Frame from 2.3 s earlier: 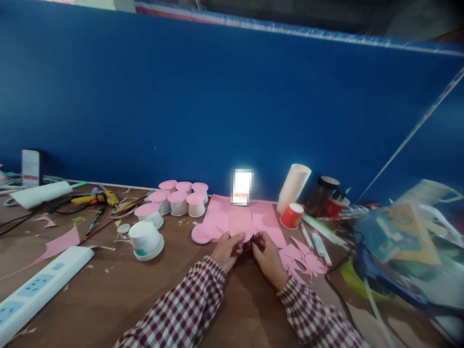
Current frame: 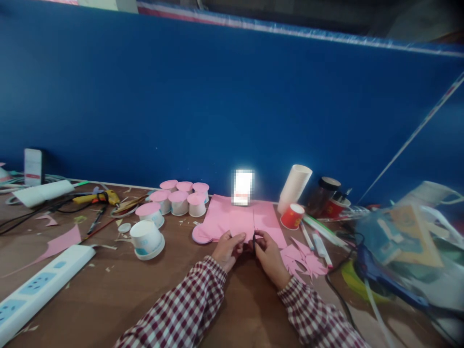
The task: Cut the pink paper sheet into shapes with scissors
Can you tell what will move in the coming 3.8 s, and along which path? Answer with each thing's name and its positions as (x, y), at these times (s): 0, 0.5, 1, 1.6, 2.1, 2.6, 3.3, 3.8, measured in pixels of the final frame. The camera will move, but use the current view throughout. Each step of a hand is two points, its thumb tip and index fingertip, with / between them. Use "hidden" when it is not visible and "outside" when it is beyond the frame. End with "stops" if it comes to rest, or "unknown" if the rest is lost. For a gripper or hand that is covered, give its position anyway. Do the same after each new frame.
left hand: (247, 234)/(241, 236) (243, 233)/(239, 231) (244, 235)/(243, 232) (245, 234)/(243, 232) (244, 233)/(243, 232) (241, 230)/(237, 230) stops
right hand: (251, 240)/(251, 232) (252, 240)/(254, 230) (252, 242)/(252, 233) (251, 241)/(252, 234) (249, 242)/(252, 235) (248, 244)/(251, 235) (246, 247)/(244, 238) (245, 248)/(243, 239)

